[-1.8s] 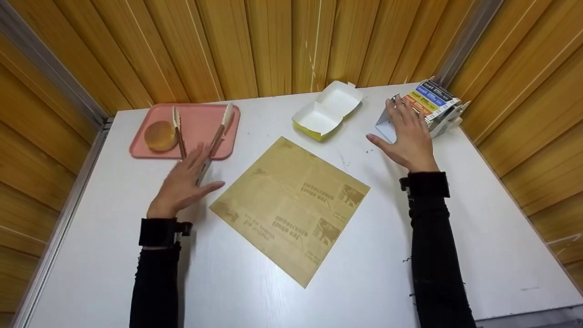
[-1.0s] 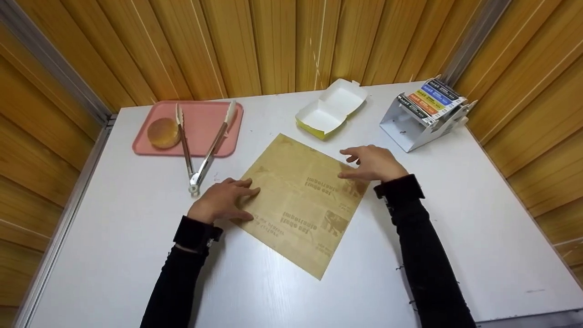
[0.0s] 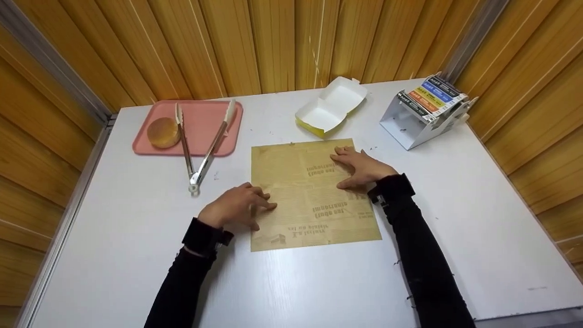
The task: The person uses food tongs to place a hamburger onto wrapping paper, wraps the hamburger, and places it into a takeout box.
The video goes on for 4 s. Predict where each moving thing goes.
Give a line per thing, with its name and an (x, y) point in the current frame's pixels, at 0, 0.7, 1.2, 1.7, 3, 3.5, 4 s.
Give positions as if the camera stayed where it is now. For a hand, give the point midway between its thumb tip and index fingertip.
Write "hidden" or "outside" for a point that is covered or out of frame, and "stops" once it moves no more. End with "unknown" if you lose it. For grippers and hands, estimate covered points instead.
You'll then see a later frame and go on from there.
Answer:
metal tongs with white tips: (200, 149) (200, 149) (200, 149) (200, 149) (202, 146) (199, 138) (256, 116)
left hand: (272, 221) (272, 218) (275, 212) (233, 161) (195, 169) (197, 165) (247, 160)
right hand: (339, 173) (340, 174) (340, 174) (340, 174) (340, 174) (340, 173) (342, 131)

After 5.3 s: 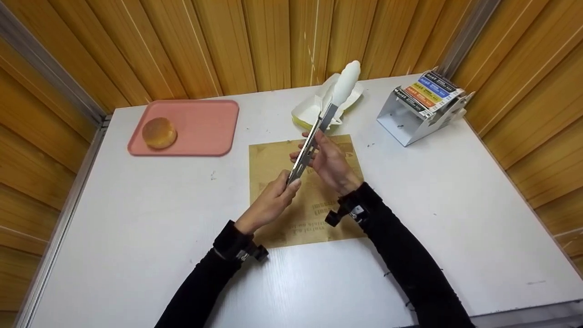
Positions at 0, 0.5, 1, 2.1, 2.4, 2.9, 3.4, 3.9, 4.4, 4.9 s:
metal tongs with white tips: (318, 129) (318, 134) (347, 121) (350, 117) (348, 117) (350, 116) (346, 112) (327, 113) (259, 117) (249, 140)
pink plastic tray: (184, 128) (184, 128) (184, 128) (235, 119) (244, 120) (250, 120) stops
hamburger: (159, 133) (159, 133) (159, 133) (213, 128) (222, 127) (228, 127) stops
left hand: (305, 186) (299, 185) (198, 157) (262, 148) (271, 149) (278, 153) (236, 152) (210, 158) stops
right hand: (313, 135) (321, 134) (349, 118) (352, 116) (349, 117) (350, 116) (347, 127) (327, 117) (271, 129) (264, 151)

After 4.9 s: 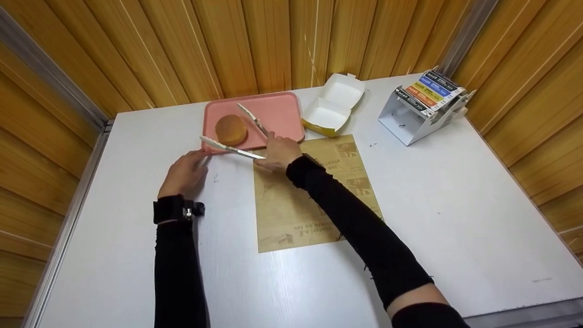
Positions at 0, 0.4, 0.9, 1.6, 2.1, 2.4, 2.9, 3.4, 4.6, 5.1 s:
metal tongs with white tips: (252, 142) (257, 144) (262, 142) (285, 125) (327, 128) (344, 154) (352, 187) (349, 191) (349, 196) (361, 154)
hamburger: (230, 130) (233, 128) (237, 126) (252, 104) (293, 103) (309, 131) (316, 168) (314, 177) (313, 182) (313, 182)
left hand: (212, 162) (212, 162) (213, 162) (213, 163) (214, 162) (220, 163) (261, 180) (261, 183) stops
right hand: (267, 153) (272, 154) (274, 151) (298, 138) (346, 145) (368, 171) (376, 201) (372, 204) (373, 206) (383, 171)

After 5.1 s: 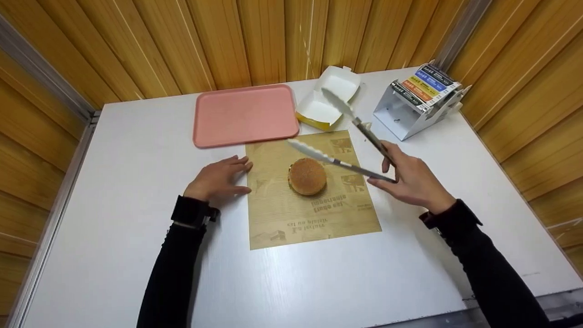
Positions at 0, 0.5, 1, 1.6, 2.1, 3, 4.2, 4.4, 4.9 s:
metal tongs with white tips: (356, 149) (385, 83) (334, 98) (312, 115) (232, 100) (211, 125) (214, 134) stops
left hand: (256, 180) (256, 179) (297, 162) (312, 174) (231, 140) (200, 153) (202, 162) (200, 159) (207, 149)
right hand: (378, 166) (380, 102) (329, 124) (307, 137) (342, 156) (345, 162) (347, 163) unknown

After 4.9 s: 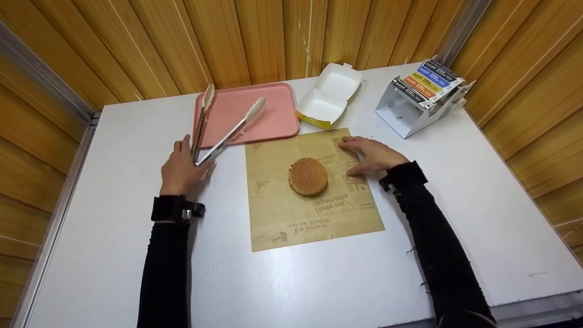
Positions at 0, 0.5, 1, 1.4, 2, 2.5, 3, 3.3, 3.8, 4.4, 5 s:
metal tongs with white tips: (211, 136) (207, 135) (158, 145) (140, 149) stops
pink plastic tray: (246, 115) (240, 117) (187, 130) (172, 134) stops
left hand: (206, 150) (210, 154) (161, 166) (146, 172) (198, 147) (256, 159) (270, 160) (271, 146) (298, 164) (316, 181) unknown

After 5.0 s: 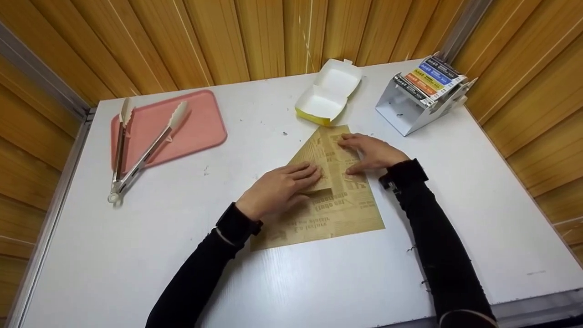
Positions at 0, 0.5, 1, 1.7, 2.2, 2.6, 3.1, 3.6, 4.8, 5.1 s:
brown printed wrapping paper: (314, 190) (314, 191) (314, 191) (315, 190) (314, 190) (312, 189) (305, 185) stops
right hand: (347, 161) (357, 168) (378, 215) (368, 202) (367, 193) (347, 190) (314, 160) (303, 153) (298, 150) (302, 145)

